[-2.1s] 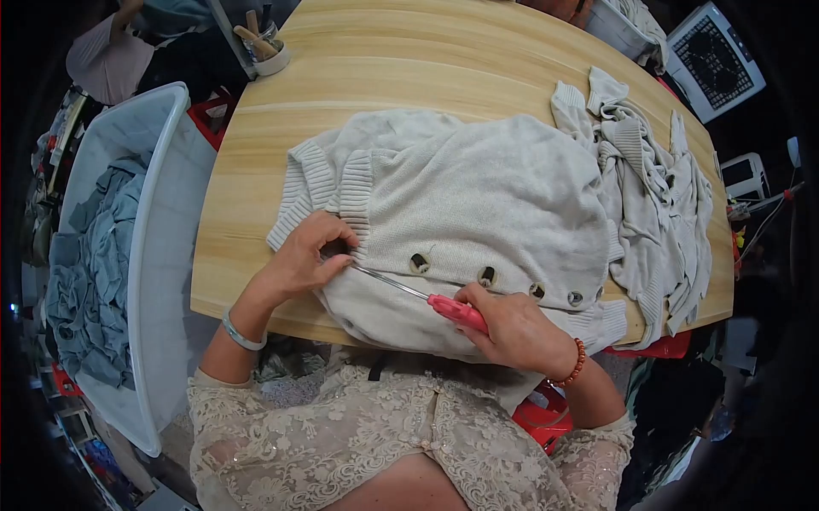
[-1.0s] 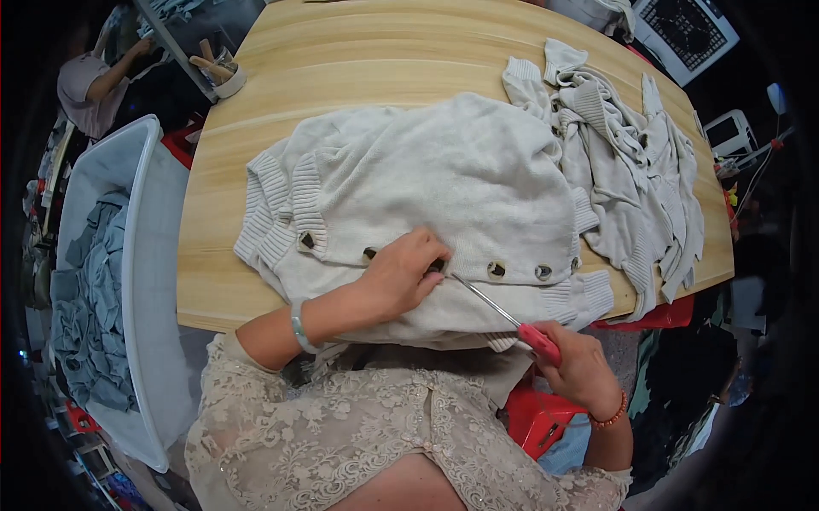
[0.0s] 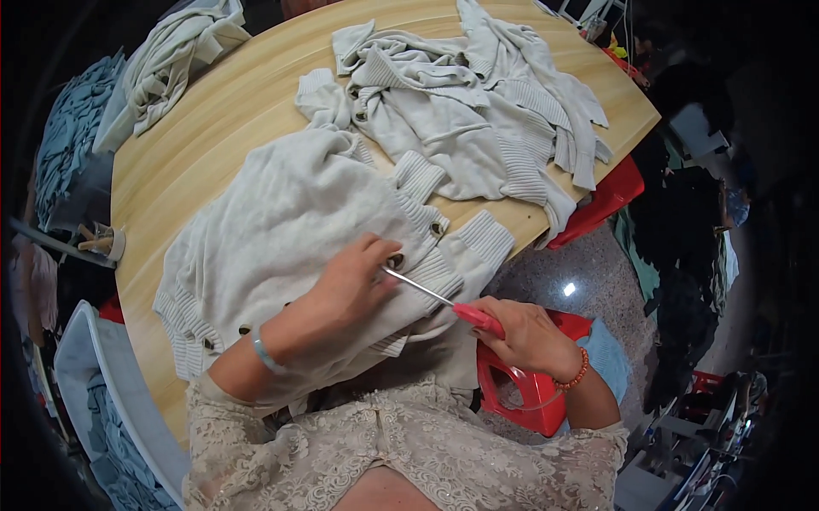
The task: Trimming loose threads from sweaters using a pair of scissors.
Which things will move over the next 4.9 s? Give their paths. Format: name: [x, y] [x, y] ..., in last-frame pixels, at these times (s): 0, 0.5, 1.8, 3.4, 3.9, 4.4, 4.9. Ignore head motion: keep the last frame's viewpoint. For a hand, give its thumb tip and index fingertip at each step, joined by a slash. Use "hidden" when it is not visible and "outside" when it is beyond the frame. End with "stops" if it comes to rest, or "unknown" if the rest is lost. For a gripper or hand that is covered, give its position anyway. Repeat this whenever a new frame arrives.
red-handled trimming tool: [463, 312] [504, 304] [534, 210] [552, 262] [566, 178] [611, 129] [589, 130]
cream buttoned cardigan: [442, 109] [442, 109] [467, 144] [425, 209] [343, 53] [439, 100] [427, 190]
left hand: [385, 281]/[390, 259] [426, 249]/[425, 232] [477, 283]/[494, 272] [404, 169]/[419, 165] outside [546, 11]/outside [430, 109]/[438, 100]
right hand: [478, 335]/[473, 309] [509, 325]/[511, 305] [520, 238]/[517, 226] [540, 303]/[530, 272] [547, 214]/[549, 197] [561, 195]/[576, 129] [554, 169]/[551, 156]

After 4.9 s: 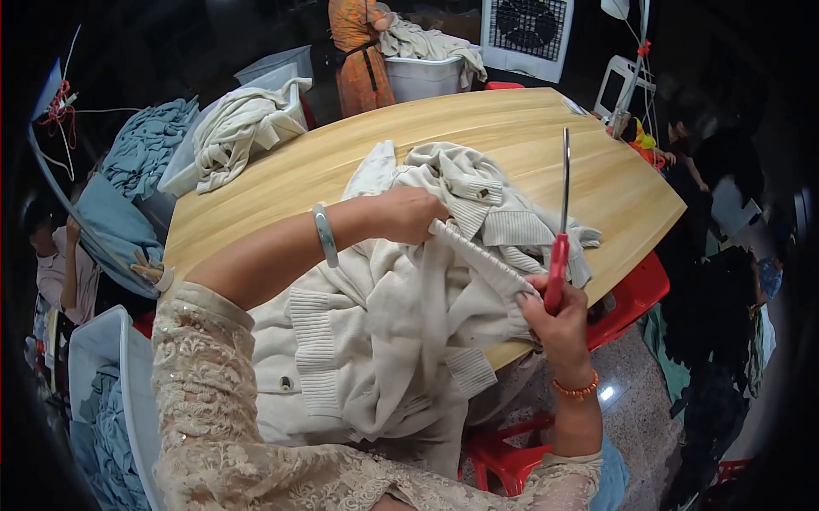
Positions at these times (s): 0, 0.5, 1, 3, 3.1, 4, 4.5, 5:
red-handled trimming tool: [559, 255] [640, 196] [487, 181] [292, 303] [287, 273] [407, 295] [416, 334] [437, 311]
cream buttoned cardigan: [416, 307] [467, 208] [429, 102] [325, 278] [307, 269] [308, 343] [318, 331] [304, 337]
left hand: [424, 237]/[434, 227] [492, 45]/[481, 47] unknown
right hand: [518, 297]/[519, 284] [599, 232]/[608, 214] [429, 215]/[466, 169] [300, 344]/[312, 327] [286, 323]/[301, 289] [411, 373]/[398, 332] [414, 361]/[417, 346] [416, 344]/[426, 351]

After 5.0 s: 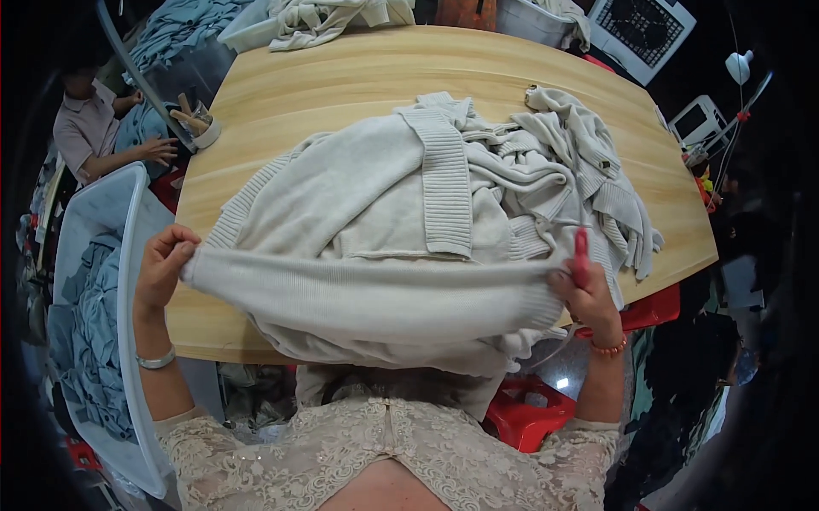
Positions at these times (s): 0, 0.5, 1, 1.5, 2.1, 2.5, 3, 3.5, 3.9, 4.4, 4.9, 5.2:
red-handled trimming tool: [580, 253] [583, 245] [563, 317] [412, 278] [522, 311] [399, 293] [469, 173] [517, 132] [390, 101] [543, 85] [544, 178] [521, 202]
cream buttoned cardigan: [365, 230] [374, 221] [374, 224] [374, 224] [374, 224] [374, 224] [377, 228] [377, 222] [371, 243] [397, 202] [395, 230] [396, 224]
left hand: [190, 244]/[194, 242] [439, 290]/[461, 261] [485, 295]/[500, 265] [489, 302]/[510, 263] [472, 296]/[487, 264] [275, 249]/[275, 222] [319, 152]/[308, 158] [359, 218]/[366, 211] [372, 296]/[361, 256] [247, 195]/[252, 171] [304, 309]/[320, 286] [241, 239]/[256, 218]
right hand: [549, 278]/[553, 287] [586, 268]/[596, 259] [566, 338]/[571, 318] [433, 295]/[433, 272] [521, 339]/[517, 311] [412, 315]/[411, 289] [460, 199]/[480, 208] [509, 154]/[514, 169] [383, 157]/[416, 130] [534, 130]/[542, 105] [543, 222]/[548, 201] [531, 240]/[537, 219]

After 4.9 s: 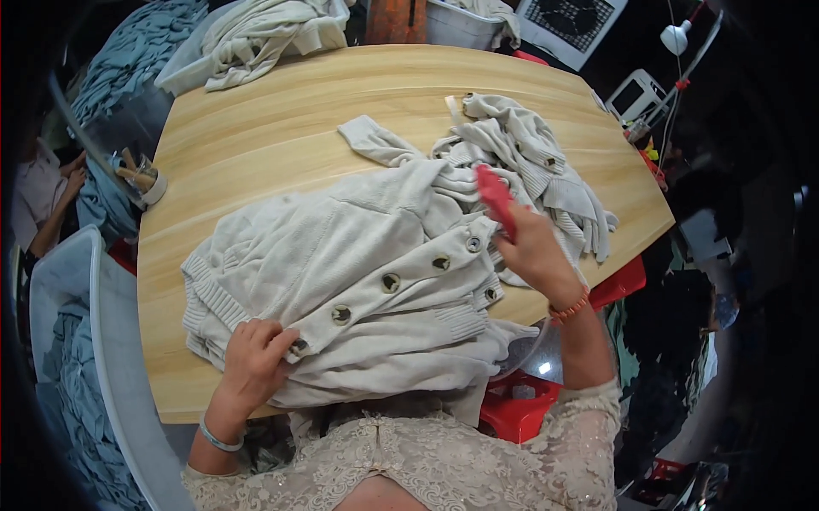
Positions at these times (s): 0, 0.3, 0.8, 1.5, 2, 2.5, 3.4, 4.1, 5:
red-handled trimming tool: [491, 192] [471, 215] [594, 81] [456, 308] [328, 346] [404, 349] [430, 376] [484, 379] [533, 397]
cream buttoned cardigan: [352, 262] [351, 255] [346, 186] [346, 272] stops
left hand: [282, 359]/[293, 336] [207, 302]/[218, 279] [139, 151]/[146, 126] [242, 332]/[233, 319] [236, 341]/[235, 333] [289, 338]/[275, 324] [337, 347]/[331, 333] [389, 346]/[392, 331] [461, 352]/[469, 337]
right hand: [496, 234]/[498, 213] [486, 250]/[489, 229] [563, 122]/[569, 104] [472, 320]/[467, 295] [360, 359]/[348, 336] [424, 367]/[415, 345] [449, 392]/[443, 371] [493, 399]/[489, 375] [538, 414]/[542, 399]

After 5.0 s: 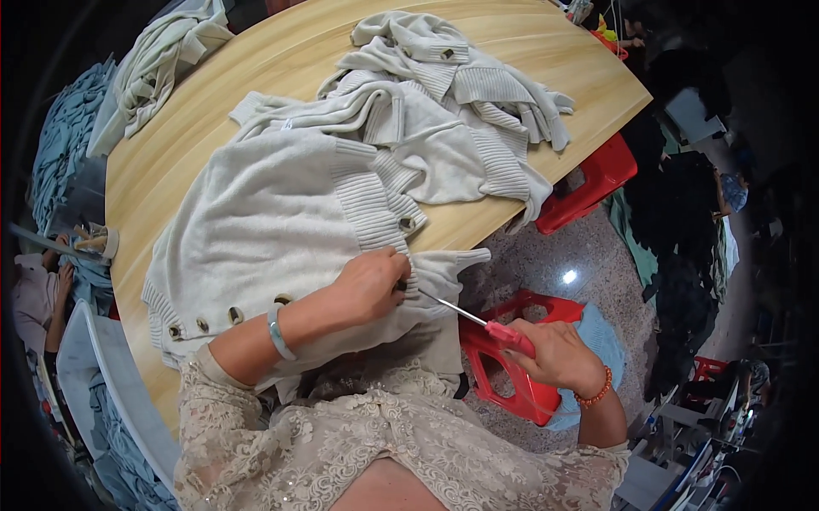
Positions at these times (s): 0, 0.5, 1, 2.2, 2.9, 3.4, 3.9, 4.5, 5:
red-handled trimming tool: [499, 332] [500, 295] [526, 233] [568, 211] [597, 196] [677, 152] [542, 138] [289, 171] [229, 328]
cream buttoned cardigan: [461, 70] [461, 70] [452, 73] [453, 132] [504, 148] [544, 134] [244, 65] [232, 209] [251, 209]
left hand: [399, 295]/[403, 275] [405, 274]/[413, 255] [419, 64]/[428, 48] [419, 45]/[414, 47] [464, 140]/[500, 119] [530, 38]/[526, 54] unknown
right hand: [509, 353]/[512, 332] [500, 318]/[503, 303] [518, 243]/[531, 252] [545, 225]/[541, 215] [570, 219]/[564, 213] [652, 160]/[643, 158] outside [312, 215]/[309, 185] [261, 366]/[240, 337]

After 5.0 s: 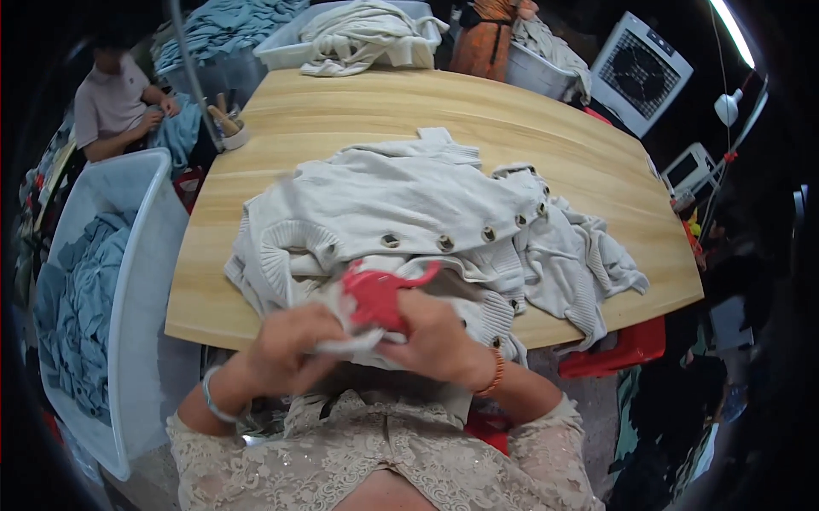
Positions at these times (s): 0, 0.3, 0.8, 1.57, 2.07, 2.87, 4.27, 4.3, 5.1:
red-handled trimming tool: [369, 294] [459, 237] [631, 299] [566, 355] [513, 361] [387, 341] [514, 189] [517, 188] [514, 283]
cream buttoned cardigan: [390, 217] [375, 230] [370, 253] [380, 234] [373, 234] [373, 234] [379, 231] [381, 230] [380, 247]
left hand: [334, 351]/[342, 336] [264, 338]/[256, 322] [225, 269]/[223, 272] [487, 360]/[507, 328] [485, 364]/[505, 331] [489, 357]/[512, 335] [319, 268]/[324, 251] [316, 266]/[322, 249] [314, 271]/[302, 262]
right hand: [370, 340]/[375, 306] [475, 268]/[474, 258] [599, 333]/[597, 321] [577, 367]/[579, 353] [528, 378]/[535, 363] [415, 354]/[421, 338] [518, 220]/[525, 203] [519, 216]/[525, 202] [515, 303]/[521, 295]

